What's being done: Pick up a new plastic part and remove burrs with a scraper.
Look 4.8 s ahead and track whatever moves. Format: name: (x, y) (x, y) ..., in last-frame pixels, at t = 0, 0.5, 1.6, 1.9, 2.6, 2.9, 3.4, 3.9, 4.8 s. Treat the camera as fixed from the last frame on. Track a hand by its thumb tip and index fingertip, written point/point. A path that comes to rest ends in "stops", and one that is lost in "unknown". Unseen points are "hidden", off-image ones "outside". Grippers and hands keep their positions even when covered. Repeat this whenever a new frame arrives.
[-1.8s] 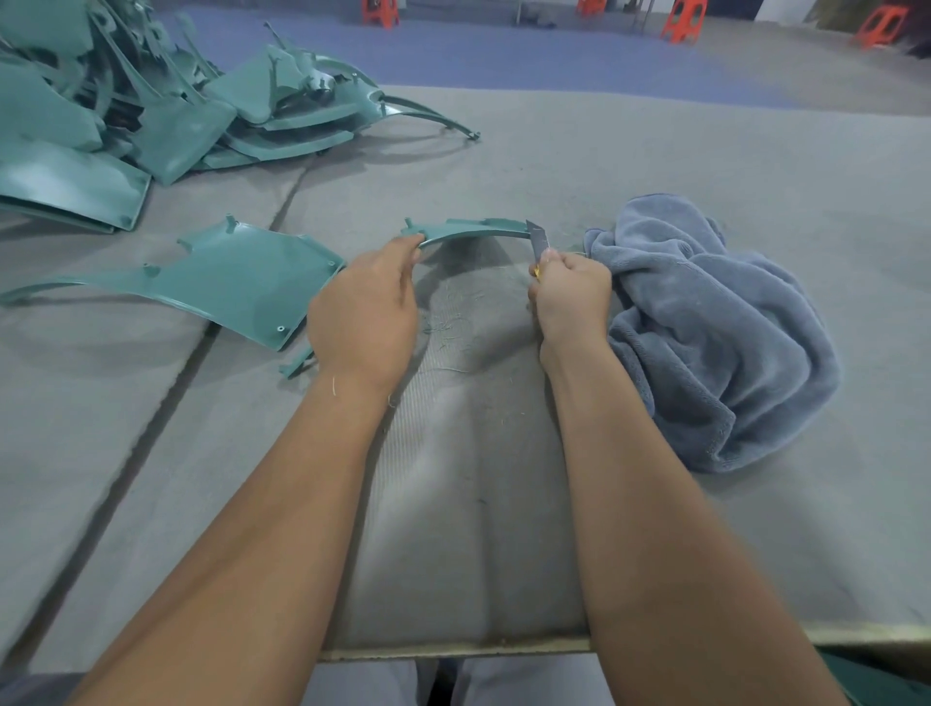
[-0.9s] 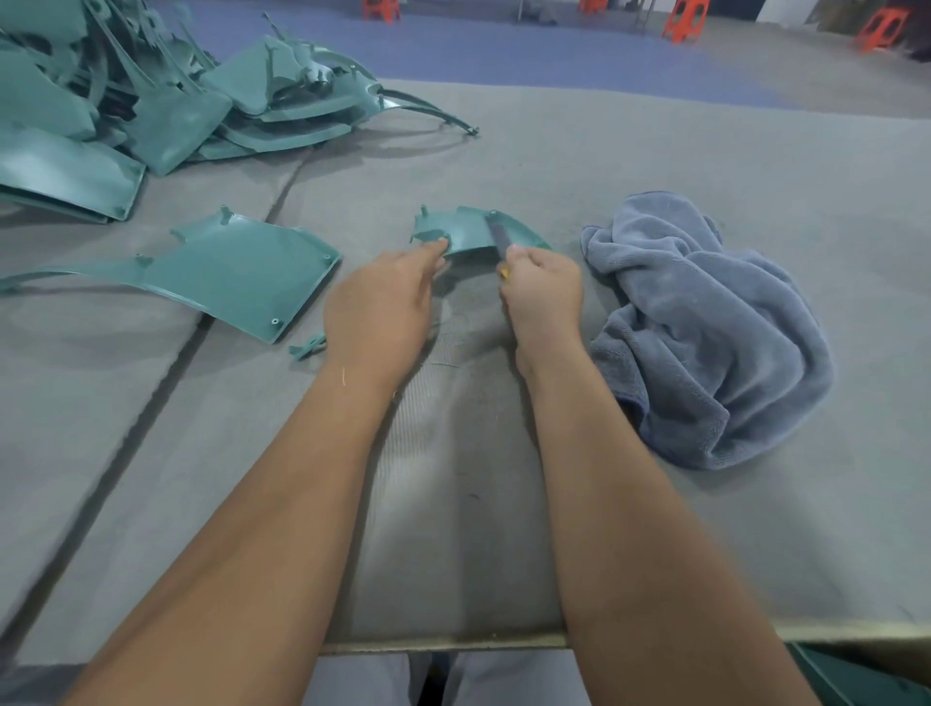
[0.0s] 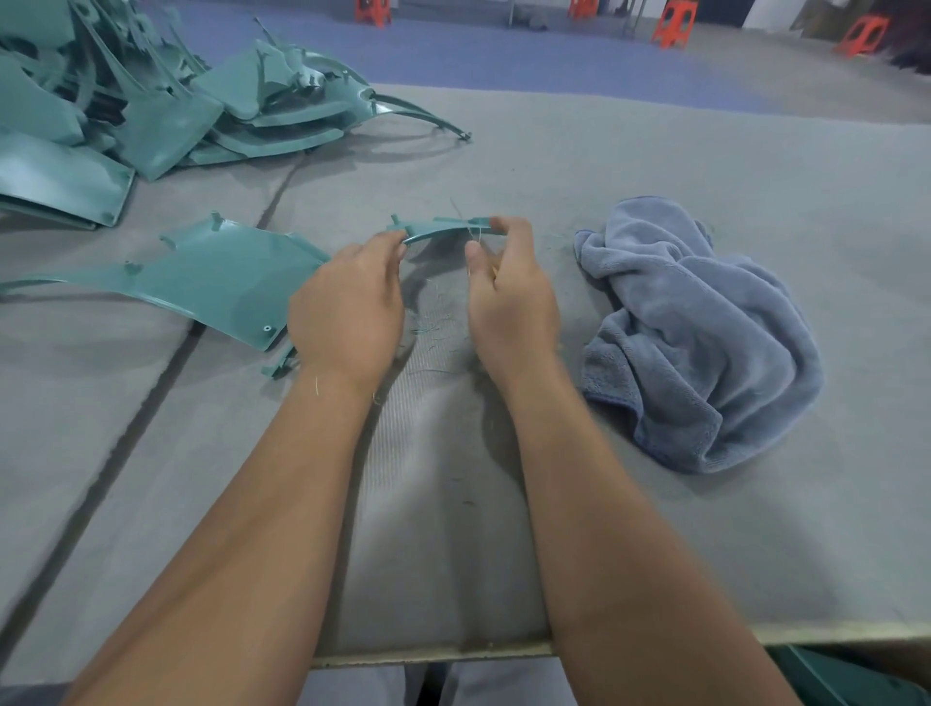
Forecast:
green curved plastic part: (441, 229) (441, 229) (473, 253) (476, 248) (406, 233) (408, 207) (406, 203) (414, 209) (413, 219)
yellow-handled scraper knife: (482, 247) (510, 260) (591, 235) (586, 234) (494, 245) (496, 279) (436, 274) (467, 244) (522, 247)
left hand: (391, 243)/(397, 226) (388, 247)/(395, 228) (405, 271)/(435, 251) (374, 220)/(416, 221) (457, 264)/(449, 251) (404, 246)/(407, 234) (404, 253)/(409, 254) (402, 259)/(406, 249) (403, 264)/(404, 253)
right hand: (475, 241)/(475, 237) (537, 275)/(523, 266) (586, 234)/(570, 247) (556, 253)/(545, 260) (475, 253)/(470, 281) (490, 218)/(464, 268) (433, 274)/(455, 306) (466, 255)/(481, 284) (515, 229)/(516, 260)

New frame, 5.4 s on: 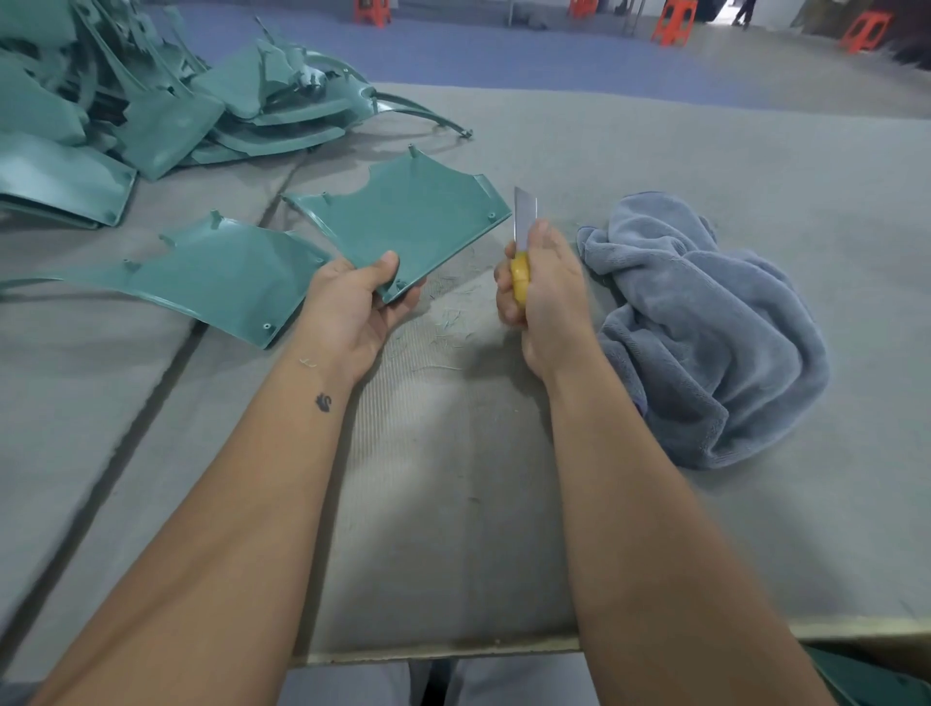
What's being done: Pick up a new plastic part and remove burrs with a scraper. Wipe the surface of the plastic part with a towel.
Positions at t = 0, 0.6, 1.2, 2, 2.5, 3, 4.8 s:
green curved plastic part: (404, 218) (410, 211) (405, 188) (412, 216) (416, 222) stops
yellow-handled scraper knife: (522, 250) (466, 251) (498, 265) (516, 282) stops
blue-grey towel: (704, 329) (704, 329) (704, 329) (666, 306) (656, 320) (636, 261) hidden
left hand: (395, 259)/(395, 246) (396, 256)/(397, 243) (386, 232)/(386, 215) (390, 249)/(394, 228) (395, 255)/(401, 233) (399, 254)/(406, 234) (395, 253)/(398, 230)
right hand: (536, 222)/(509, 251) (475, 244)/(475, 279) (520, 246)/(512, 247) (612, 239)/(607, 215) (706, 264)/(714, 276) (701, 120)/(654, 139) unknown

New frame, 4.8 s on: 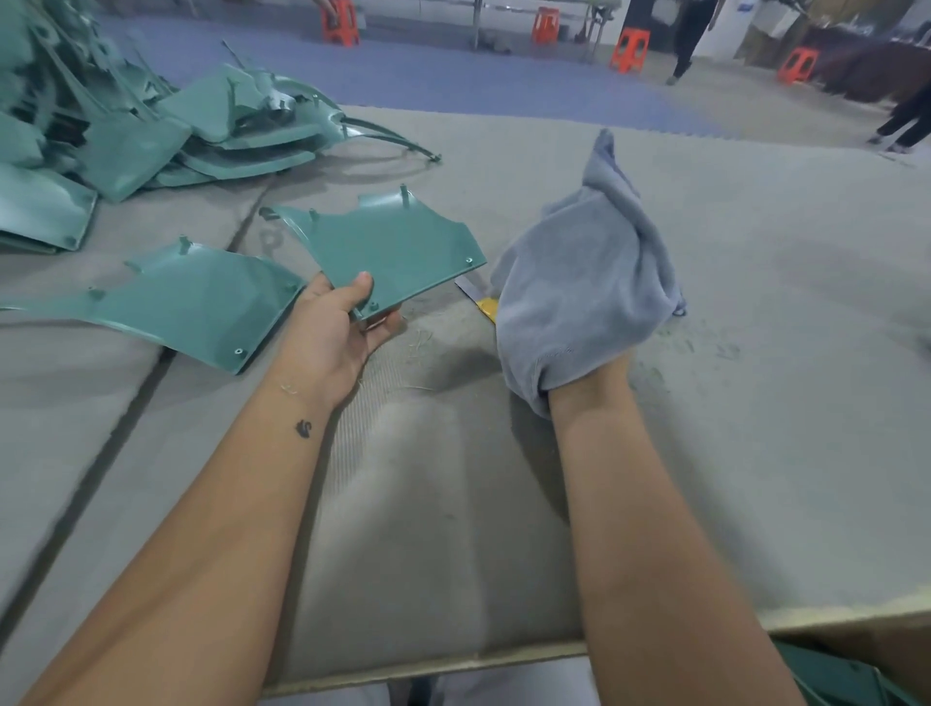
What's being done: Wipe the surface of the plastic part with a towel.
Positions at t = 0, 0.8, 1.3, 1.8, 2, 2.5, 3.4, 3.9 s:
green curved plastic part: (387, 253) (371, 225) (391, 246) (365, 230) (378, 212) (404, 263) (399, 279) (392, 290)
blue-grey towel: hidden hidden (571, 311) (535, 303) (538, 310) (562, 307) (567, 309) (554, 311)
left hand: (369, 280)/(372, 258) (402, 284)/(398, 259) (416, 310)/(409, 273) (411, 290)/(403, 264) (392, 270)/(394, 282) (428, 309)/(433, 284) (383, 281)/(382, 274) (359, 264)/(378, 260)

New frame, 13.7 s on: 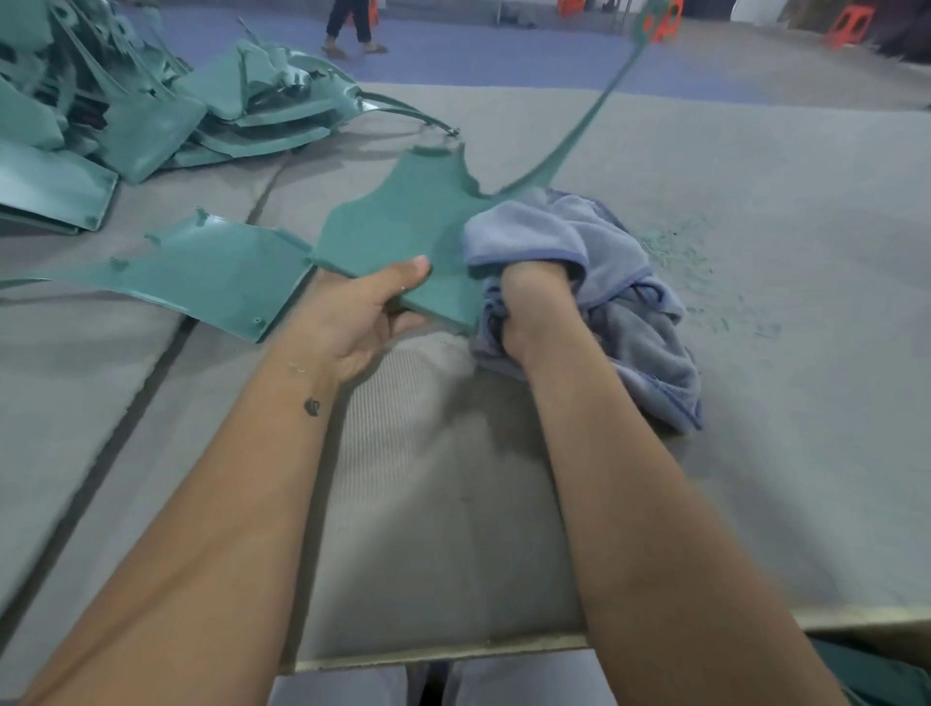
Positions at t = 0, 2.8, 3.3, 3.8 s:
green curved plastic part: (410, 236) (361, 204) (419, 206) (410, 213)
blue-grey towel: (589, 288) (564, 288) (575, 285) (563, 287)
left hand: (425, 268)/(428, 242) (326, 211)/(342, 196) (424, 238)/(446, 235) (399, 238)/(418, 235)
right hand: (474, 228)/(481, 234) (446, 258)/(450, 224) (477, 243)/(496, 213) (454, 261)/(464, 211)

